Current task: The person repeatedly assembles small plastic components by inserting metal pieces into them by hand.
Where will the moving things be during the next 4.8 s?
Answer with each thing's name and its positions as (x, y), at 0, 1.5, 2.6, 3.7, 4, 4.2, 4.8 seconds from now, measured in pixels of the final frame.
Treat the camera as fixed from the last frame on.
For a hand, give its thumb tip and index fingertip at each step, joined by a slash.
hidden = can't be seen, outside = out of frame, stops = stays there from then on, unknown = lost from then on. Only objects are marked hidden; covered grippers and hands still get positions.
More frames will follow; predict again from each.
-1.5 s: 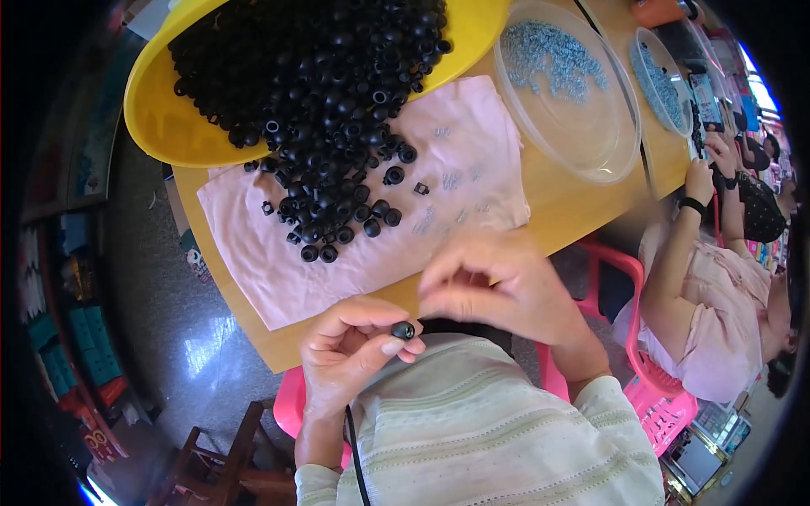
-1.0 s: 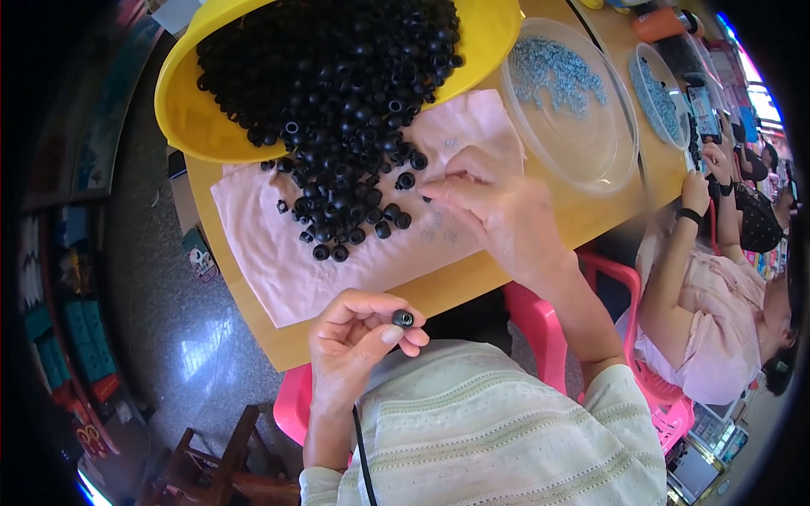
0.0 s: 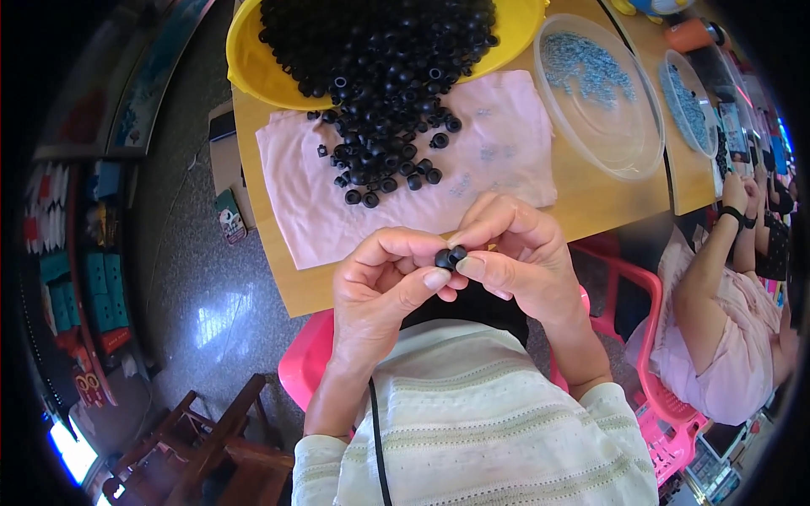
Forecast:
black plastic cord-lock housing: (444, 259) (400, 159) hidden hidden hidden hidden hidden
black plastic cord-lock housing: (453, 124) (453, 124) (452, 212) (436, 247) (404, 249) (419, 257) (413, 273)
small black plastic plunger: hidden hidden hidden (451, 252) (462, 145) (455, 144) (455, 144)
left hand: (438, 273)/(436, 244) (386, 176)/(375, 129) (433, 238)/(428, 196) (420, 258)/(423, 234) (395, 261)/(396, 238) (411, 269)/(411, 244) (401, 278)/(408, 259)
right hand: (481, 262)/(472, 246) (477, 229)/(480, 188) (458, 228)/(470, 200) (470, 258)/(476, 247) (486, 157)/(488, 151) (481, 146)/(483, 137) (487, 191)/(486, 174)

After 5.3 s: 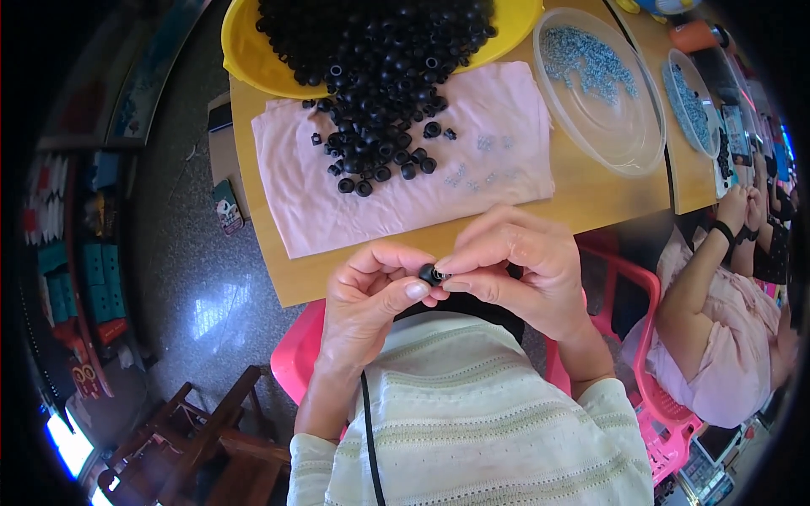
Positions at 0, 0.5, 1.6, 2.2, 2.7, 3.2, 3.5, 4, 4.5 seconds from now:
black plastic cord-lock housing: (430, 275) (423, 251) (406, 232) (438, 277) (441, 265) (447, 244) (259, 60) hidden hidden
small black plastic plunger: (449, 134) (449, 134) (453, 135) (453, 262) (441, 250) hidden hidden hidden hidden
black plastic cord-lock housing: (432, 129) (432, 129) (432, 129) (432, 129) (432, 129) (432, 129) (432, 129) (430, 129) (440, 226)
small metal spring: (442, 275) hidden (410, 238) hidden hidden hidden hidden hidden hidden
left hand: (421, 285)/(419, 260) (417, 267)/(416, 244) (400, 249)/(401, 228) (430, 286)/(421, 256) (427, 274)/(427, 259) (431, 262)/(426, 243) (275, 70)/(250, 35) unknown
right hand: (457, 282)/(450, 267) (443, 270)/(436, 243) (466, 141)/(460, 128) (464, 268)/(465, 250) (450, 277)/(453, 248) (450, 270)/(449, 244) (460, 162)/(457, 138) (439, 154)/(436, 131) (457, 236)/(449, 214)

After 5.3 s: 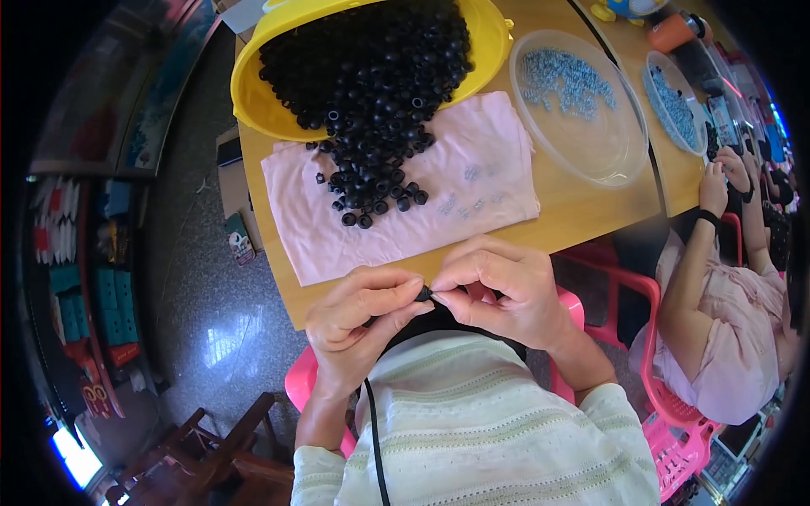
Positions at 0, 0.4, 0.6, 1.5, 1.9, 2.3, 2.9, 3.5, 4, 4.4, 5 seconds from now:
black plastic cord-lock housing: (423, 293) (356, 254) (394, 268) (414, 285) (433, 297) (421, 293) (402, 288) (406, 306) (424, 308) (418, 307) (341, 161)
small black plastic plunger: (432, 293) (456, 192) (437, 155) (433, 159) (433, 159) (433, 159) (423, 166) (416, 296) (428, 304) hidden hidden
small metal spring: hidden hidden hidden (486, 171) (441, 294) (426, 293) (408, 292) (411, 305) hidden hidden hidden
left hand: (419, 307)/(418, 284) (366, 273)/(356, 252) (393, 285)/(386, 261) (417, 299)/(409, 270) (432, 313)/(421, 286) (416, 300)/(409, 281) (400, 303)/(399, 279) (400, 319)/(399, 293) (417, 322)/(413, 297) (410, 315)/(409, 298) (334, 171)/(322, 147)
right hand: (442, 296)/(442, 285) (476, 210)/(475, 203) (464, 170)/(459, 163) (500, 181)/(499, 170) (451, 308)/(449, 285) (448, 305)/(424, 283) (443, 170)/(433, 160) (434, 296)/(429, 279) (442, 307)/(436, 293) (437, 312)/(431, 292) (440, 238)/(447, 199)

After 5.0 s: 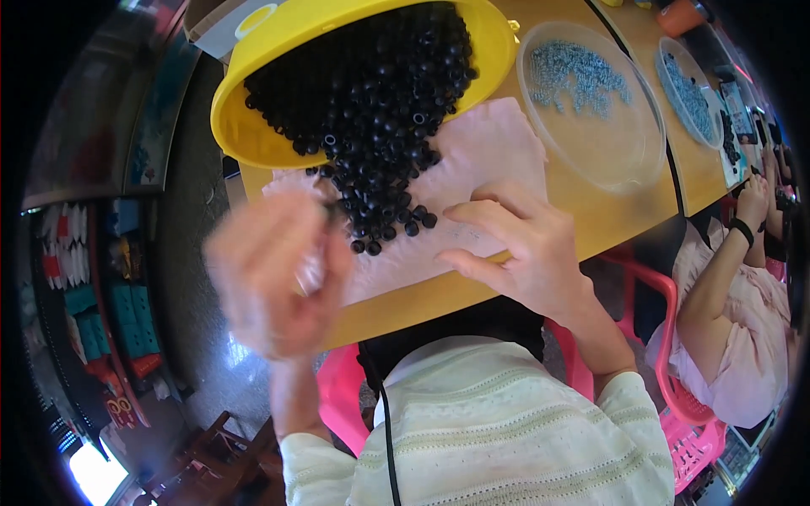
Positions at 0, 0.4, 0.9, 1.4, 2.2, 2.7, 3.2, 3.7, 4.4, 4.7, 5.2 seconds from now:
black plastic cord-lock housing: (429, 220) (425, 227) (439, 264) (440, 320) (433, 300) (440, 302) (432, 309) (454, 340) (414, 319) (408, 318) (419, 325)
small metal spring: hidden hidden hidden hidden (479, 190) (481, 196) (450, 316) (436, 318) (419, 320) (413, 319) (423, 324)
left hand: (328, 222)/(309, 206) outside (351, 270)/(349, 249) (426, 328)/(422, 303) (426, 307)/(423, 289) (433, 309)/(430, 290) (425, 320)/(424, 297) (445, 345)/(445, 327) (413, 329)/(408, 308) (407, 330)/(402, 309) (418, 337)/(412, 314)
right hand: (449, 268)/(455, 230) (439, 242)/(447, 221) (453, 274)/(455, 248) (451, 323)/(450, 318) (498, 194)/(495, 180) (496, 198)/(496, 189) (471, 317)/(477, 306) (472, 342)/(483, 326) (428, 218)/(431, 205) (434, 180)/(427, 169) (451, 189)/(450, 178)

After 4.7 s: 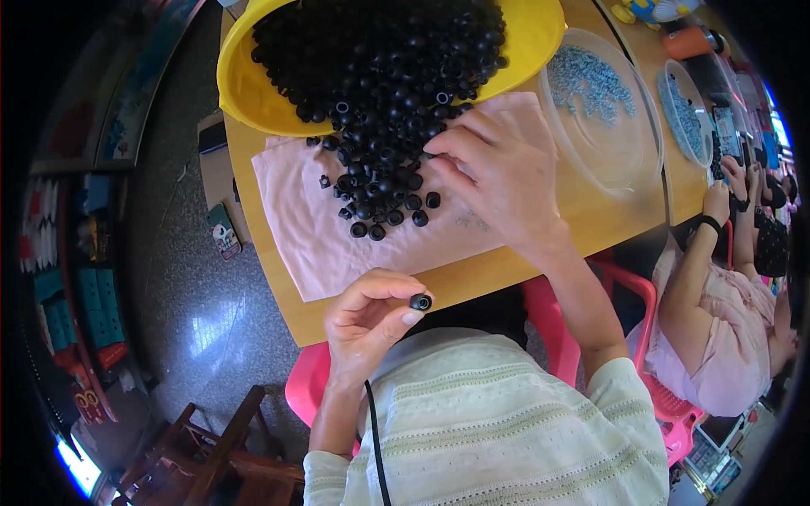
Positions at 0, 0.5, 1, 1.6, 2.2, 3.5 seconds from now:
black plastic cord-lock housing: (420, 302) (432, 309) (423, 304) (441, 310) (447, 323) (461, 324)
small black plastic plunger: hidden (450, 174) (452, 184) (461, 316) (456, 317) hidden
left hand: (417, 315)/(413, 292) (428, 323)/(425, 297) (423, 318)/(417, 293) (436, 323)/(431, 296) (437, 331)/(433, 307) (450, 328)/(443, 314)
right hand: (452, 160)/(449, 148) (470, 172)/(471, 160) (471, 190)/(466, 178) (475, 309)/(471, 301) (467, 328)/(456, 312) (468, 327)/(472, 317)

